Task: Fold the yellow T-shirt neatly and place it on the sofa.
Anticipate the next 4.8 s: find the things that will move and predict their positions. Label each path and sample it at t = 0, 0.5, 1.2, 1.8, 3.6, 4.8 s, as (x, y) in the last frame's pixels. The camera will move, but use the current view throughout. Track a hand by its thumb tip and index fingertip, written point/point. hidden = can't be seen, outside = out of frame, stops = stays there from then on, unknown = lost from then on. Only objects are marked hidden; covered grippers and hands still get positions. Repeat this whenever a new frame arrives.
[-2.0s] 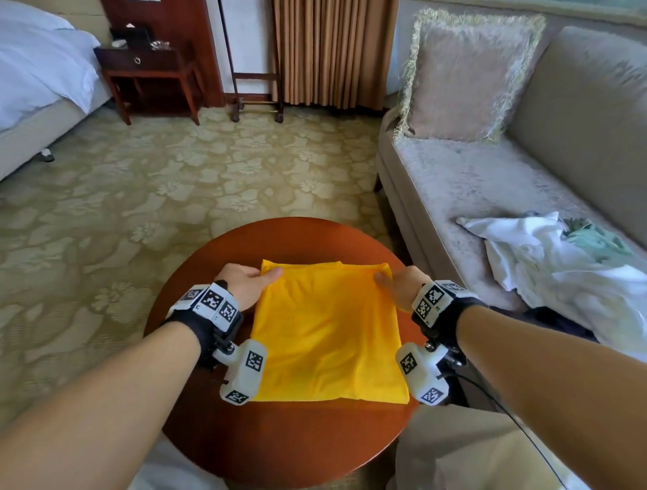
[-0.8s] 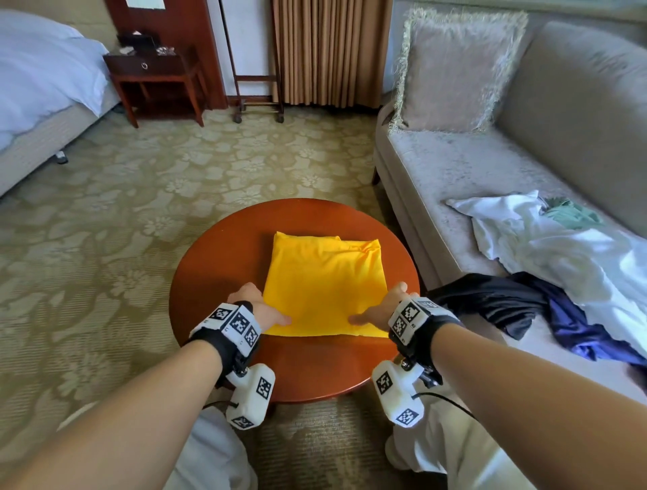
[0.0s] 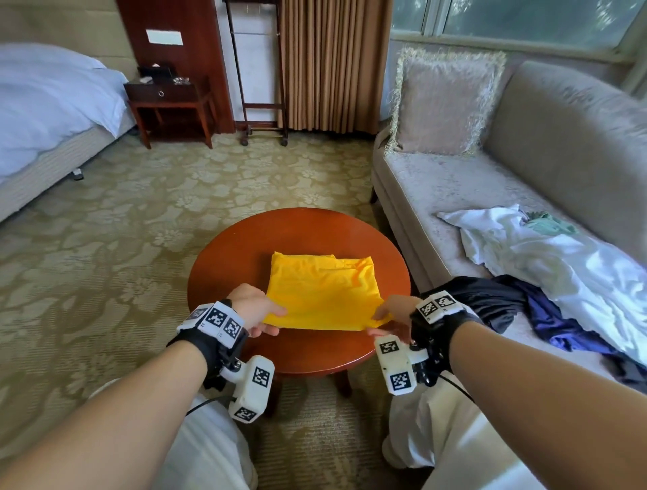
yellow T-shirt: (323, 293) (319, 285) (322, 279) (318, 285) (385, 272) (614, 414)
left hand: (285, 314)/(268, 303) (271, 308)/(273, 283) (276, 256)/(274, 265) (280, 257)/(264, 270) (358, 251)/(341, 247) (587, 361)/(573, 358)
right hand: (378, 324)/(382, 322) (369, 309)/(364, 295) (367, 257)/(372, 261) (364, 262)/(373, 273) (424, 275)/(451, 278) outside

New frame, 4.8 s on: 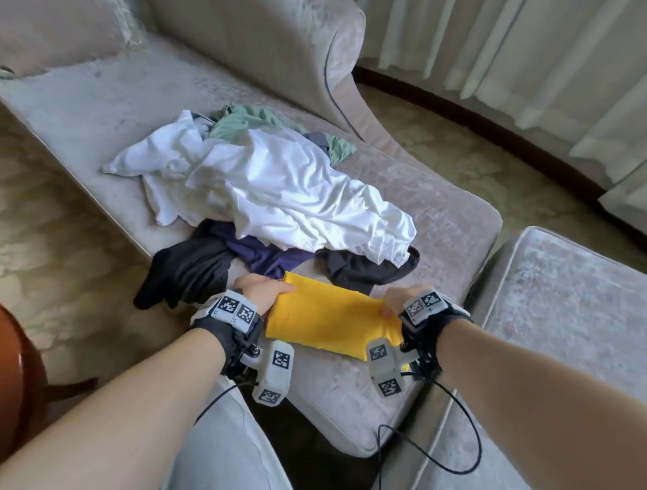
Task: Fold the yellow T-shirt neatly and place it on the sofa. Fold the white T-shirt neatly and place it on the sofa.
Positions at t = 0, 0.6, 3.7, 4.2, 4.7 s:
yellow T-shirt: (332, 317) (297, 304) stops
white T-shirt: (298, 194) (288, 185) hidden hidden hidden
left hand: (295, 283)/(283, 289) (255, 196)/(251, 194) unknown
right hand: (388, 308)/(391, 316) (324, 239)/(322, 209) unknown

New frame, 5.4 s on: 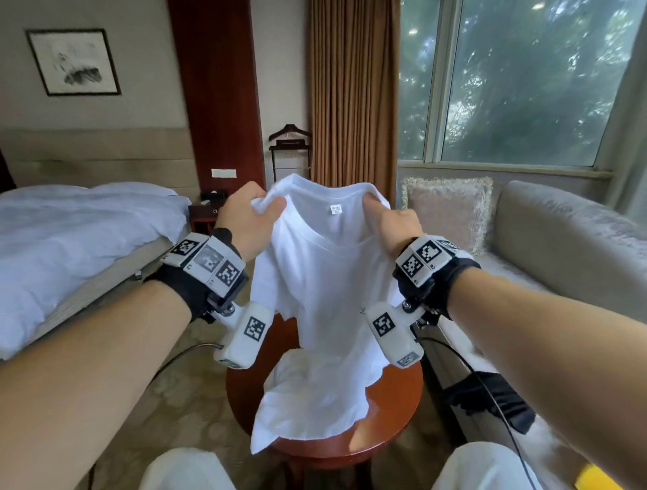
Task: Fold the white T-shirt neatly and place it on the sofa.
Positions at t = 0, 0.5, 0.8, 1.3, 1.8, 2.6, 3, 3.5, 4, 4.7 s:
white T-shirt: (323, 308) (333, 347) (341, 399) (313, 397) (319, 379) (322, 400) (329, 390) (324, 383) (326, 381) (331, 374)
left hand: (279, 198)/(268, 211) (256, 132)/(219, 164) (271, 219)/(229, 238) (233, 289)/(227, 294) (253, 299)/(241, 316) (280, 323)/(254, 330) (327, 337)/(317, 341) (381, 358)/(366, 340) (390, 365)/(364, 335) (389, 368)/(382, 342)
right hand: (366, 196)/(368, 225) (402, 141)/(409, 171) (398, 213)/(415, 236) (361, 290)/(379, 295) (384, 304)/(387, 308) (368, 319)/(378, 319) (399, 337)/(405, 340) (410, 334)/(406, 337) (421, 342)/(431, 357) (446, 362)/(453, 358)

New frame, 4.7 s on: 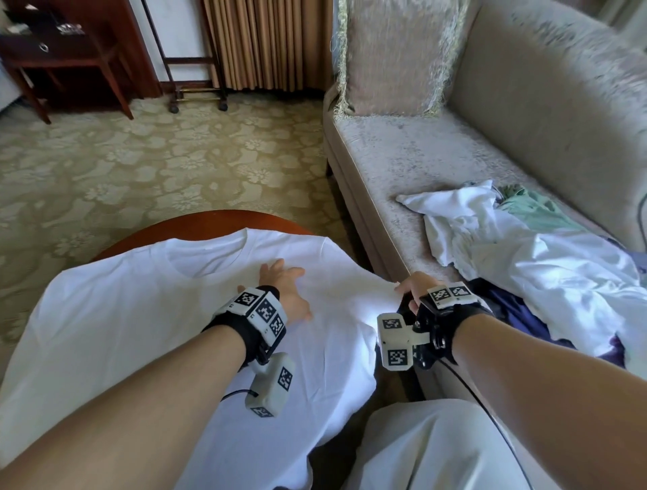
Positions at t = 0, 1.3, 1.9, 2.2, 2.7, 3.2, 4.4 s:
white T-shirt: (212, 349) (219, 349) (202, 355) (211, 355) (224, 372) (212, 367) (141, 400)
left hand: (310, 316)/(302, 270) (308, 303)/(323, 265) (305, 263)/(302, 272) (277, 286)/(271, 272) (208, 294)/(188, 299) (20, 363)/(45, 389) (23, 350)/outside
right hand: (393, 293)/(404, 287) (353, 253)/(347, 249) (294, 311)/(300, 290) (332, 333)/(336, 320) (264, 295)/(283, 283) (48, 391)/(86, 326) (63, 389)/(95, 319)

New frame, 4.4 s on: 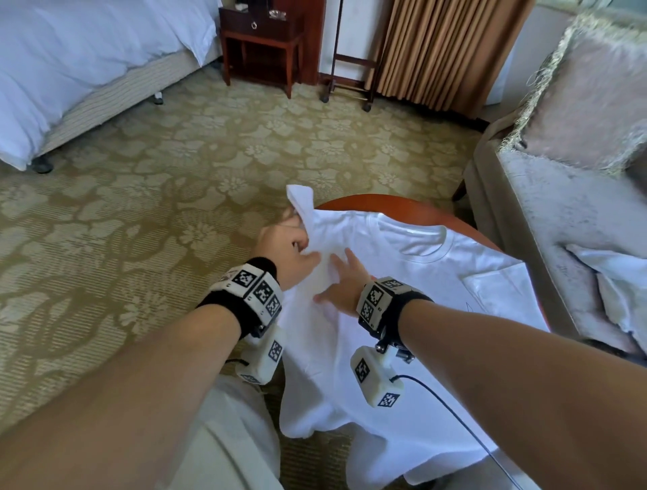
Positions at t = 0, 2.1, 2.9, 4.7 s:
white T-shirt: (399, 328) (414, 279) (404, 352) (398, 351)
left hand: (315, 255)/(294, 258) (325, 172)/(327, 164) (315, 310)/(298, 298) (320, 239)/(293, 250)
right hand: (314, 295)/(333, 253) (521, 204)/(513, 207) (513, 351)/(529, 341) (524, 303)/(532, 309)

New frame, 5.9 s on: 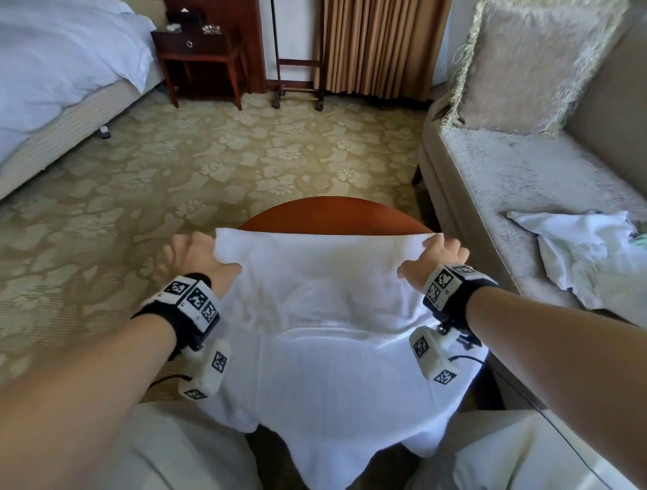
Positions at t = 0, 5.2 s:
white T-shirt: (326, 333) (330, 272)
left hand: (238, 268)/(213, 249) (204, 202)/(201, 214)
right hand: (403, 268)/(430, 243) (443, 224)/(447, 224)

